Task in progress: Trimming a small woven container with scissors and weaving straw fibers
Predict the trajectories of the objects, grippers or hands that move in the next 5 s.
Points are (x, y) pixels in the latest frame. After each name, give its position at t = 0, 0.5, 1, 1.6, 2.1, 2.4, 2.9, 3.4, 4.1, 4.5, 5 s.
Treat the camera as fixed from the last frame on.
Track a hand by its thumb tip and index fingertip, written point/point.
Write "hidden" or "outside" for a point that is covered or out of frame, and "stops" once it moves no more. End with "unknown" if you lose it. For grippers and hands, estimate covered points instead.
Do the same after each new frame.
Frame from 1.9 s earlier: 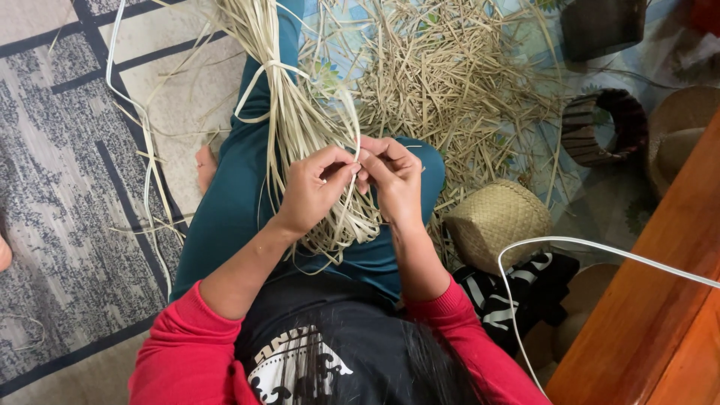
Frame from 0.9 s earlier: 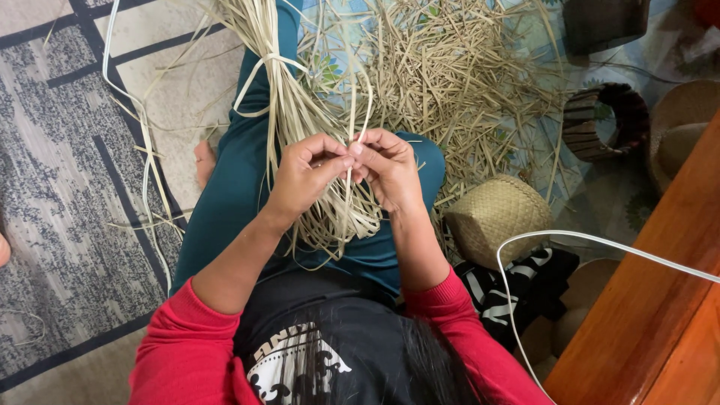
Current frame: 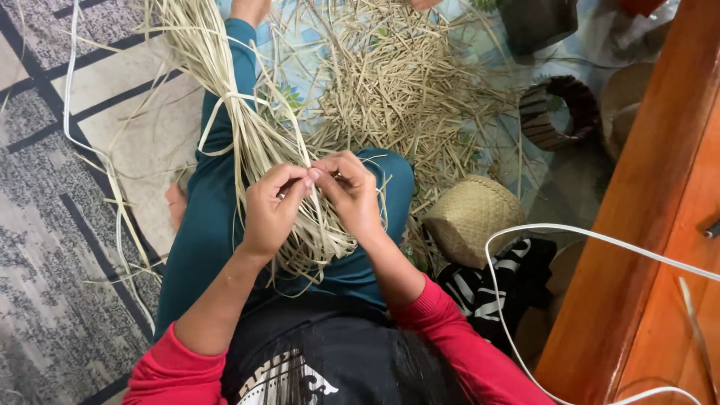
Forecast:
tied bundle of straw fibers: (250, 129) (250, 129) (249, 141) (255, 79) (267, 75) (268, 72) (267, 73) (260, 74) (250, 80) stops
long thin straw strip: (311, 169) (313, 178) (436, 154) (454, 190) (427, 194) (427, 191) (425, 188) (425, 184) (416, 186) stops
left hand: (309, 177)/(311, 179) (313, 183)/(314, 184) (250, 189)/(283, 169) (309, 59)/(299, 62) (315, 51)/(311, 58) (312, 45)/(309, 51) (317, 48)/(309, 52) (319, 57)/(301, 55) (306, 66)/(289, 61) (304, 67)/(288, 59) (294, 71)/(280, 63)
right hand: (309, 172)/(311, 166) (317, 176)/(313, 178) (450, 153)/(443, 149) (458, 193)/(452, 192) (432, 195)/(424, 198) (431, 193)/(423, 195) (428, 189)/(420, 192) (426, 186)/(419, 192) (417, 186)/(410, 194) stops

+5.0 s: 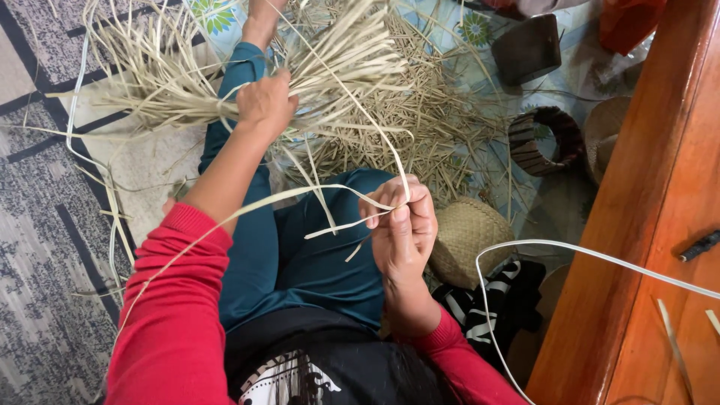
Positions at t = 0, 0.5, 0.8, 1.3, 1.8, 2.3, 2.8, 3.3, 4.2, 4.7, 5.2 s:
tied bundle of straw fibers: (250, 101) (160, 134) (198, 173) (212, 185) stops
long thin straw strip: (399, 205) (388, 209) (378, 204) (332, 185) (312, 208) (307, 209) (295, 211) (300, 213) (299, 211) (293, 218) (296, 217)
left hand: (295, 95)/(281, 87) (194, 140)/(177, 132) (246, 181)/(252, 183) (302, 342)/(325, 334) (303, 217)/(306, 218) (302, 211)/(299, 211) (288, 212)/(284, 223) (291, 223)/(293, 223) (292, 223)/(294, 217) (292, 220)/(290, 204) (289, 221)/(286, 215)
right hand: (400, 206)/(393, 211) (391, 209)/(386, 210) (381, 208)/(377, 207) (335, 187)/(331, 188) (322, 204)/(320, 209) (314, 207)/(312, 212) (308, 209)/(299, 215) (306, 212)/(304, 218) (301, 210)/(301, 211) (293, 219)/(293, 221) (297, 216)/(297, 219)

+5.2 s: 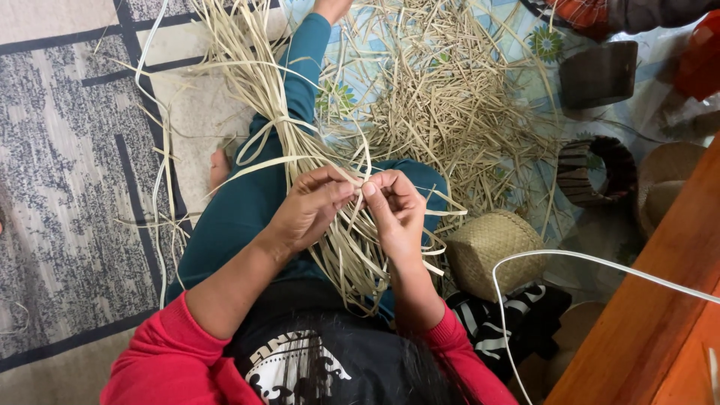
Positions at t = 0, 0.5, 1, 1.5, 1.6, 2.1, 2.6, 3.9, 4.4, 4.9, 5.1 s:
left hand: (356, 186)/(355, 179) (359, 186)/(364, 173) (360, 187)/(363, 174) (359, 191)/(363, 172) (360, 191)/(364, 172) (357, 186)/(360, 166) (358, 183)/(359, 173) (354, 186)/(353, 181) (355, 190)/(325, 201) (362, 183)/(357, 183) (355, 184)/(349, 178)

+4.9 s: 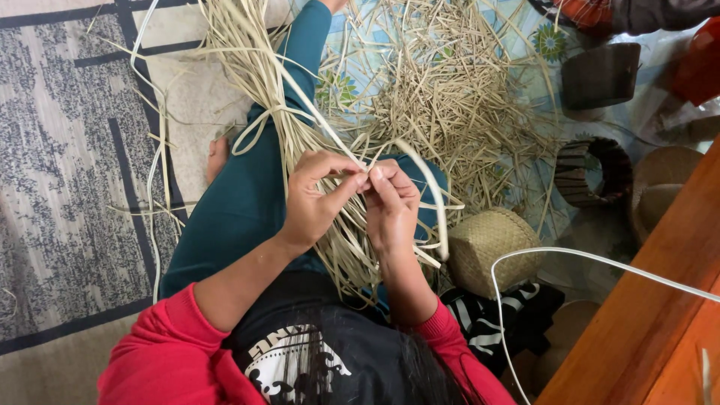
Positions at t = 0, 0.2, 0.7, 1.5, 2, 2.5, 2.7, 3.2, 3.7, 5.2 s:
long thin straw strip: (367, 171) (362, 171) (369, 173) (371, 172) (372, 174) (367, 174) (369, 174) (374, 175) (373, 191) (372, 184)
left hand: (368, 174)/(363, 174) (360, 175)/(354, 169) (369, 184)/(369, 171) (365, 184)/(368, 182) (364, 180)/(373, 169) (367, 184)/(367, 169) (375, 184)/(376, 176) (369, 187)/(371, 191) (366, 192)/(366, 201) (366, 194)/(360, 185)
right hand: (376, 171)/(369, 183) (372, 171)/(357, 182) (376, 169)/(369, 181) (378, 168)/(369, 189) (377, 171)/(366, 188) (374, 172)/(365, 189) (375, 171)/(366, 188) (381, 171)/(368, 191) (380, 191)/(366, 192) (367, 180)/(376, 183)

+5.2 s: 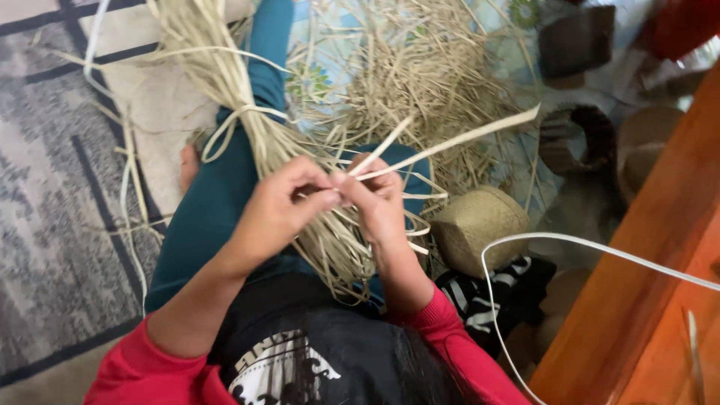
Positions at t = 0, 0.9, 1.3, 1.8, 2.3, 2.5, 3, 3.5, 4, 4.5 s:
long thin straw strip: (342, 182) (237, 126) (238, 130) (239, 123) (215, 117) (169, 150) (316, 139) (303, 128) (307, 133) (305, 135)
thin straw strip: hidden (448, 153) (433, 157) (433, 159) (505, 127) (408, 127) (401, 160) hidden hidden hidden
left hand: (336, 194)/(329, 185) (239, 130)/(243, 141) (238, 129)/(254, 130) (235, 128)/(245, 124) (218, 111)/(224, 108) (114, 141)/(123, 143) (315, 143)/(321, 147) (303, 131)/(310, 131) (309, 136)/(316, 137) (307, 138)/(314, 139)
right hand: (338, 178)/(348, 181) (428, 156)/(440, 150) (437, 155)/(436, 157) (426, 161)/(436, 157) (496, 135)/(495, 143) (423, 152)/(416, 149) (413, 178)/(402, 172) (438, 147)/(450, 145) (427, 145)/(440, 136) (424, 140)/(433, 132)

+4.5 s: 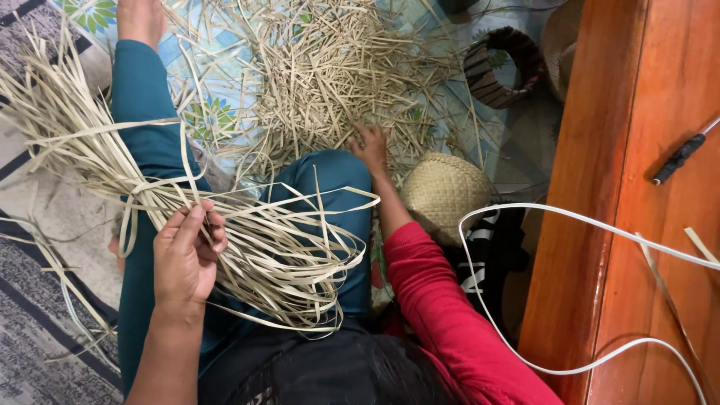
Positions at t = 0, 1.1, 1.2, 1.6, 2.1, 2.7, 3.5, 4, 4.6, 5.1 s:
long thin straw strip: (198, 205) (181, 206) (176, 213) (206, 215) (234, 209) (225, 168) (132, 84) (109, 167) (131, 157) (199, 168)
left hand: (201, 208)/(211, 205) (186, 212)/(197, 203) (179, 217)/(189, 206) (194, 221)/(211, 210) (232, 252)/(246, 256) (160, 291)/(180, 290) (108, 184)/(124, 187) (138, 165)/(150, 157) (145, 158)/(154, 153) (186, 203)/(200, 208)
right hand: (348, 135)/(355, 122) (368, 79)/(368, 74) (352, 80)/(351, 83) (241, 204)/(265, 210) (233, 183)/(233, 182) (279, 59)/(278, 64) (349, 16)/(350, 10) (174, 224)/(161, 231) (159, 272)/(155, 267) (176, 203)/(179, 119)

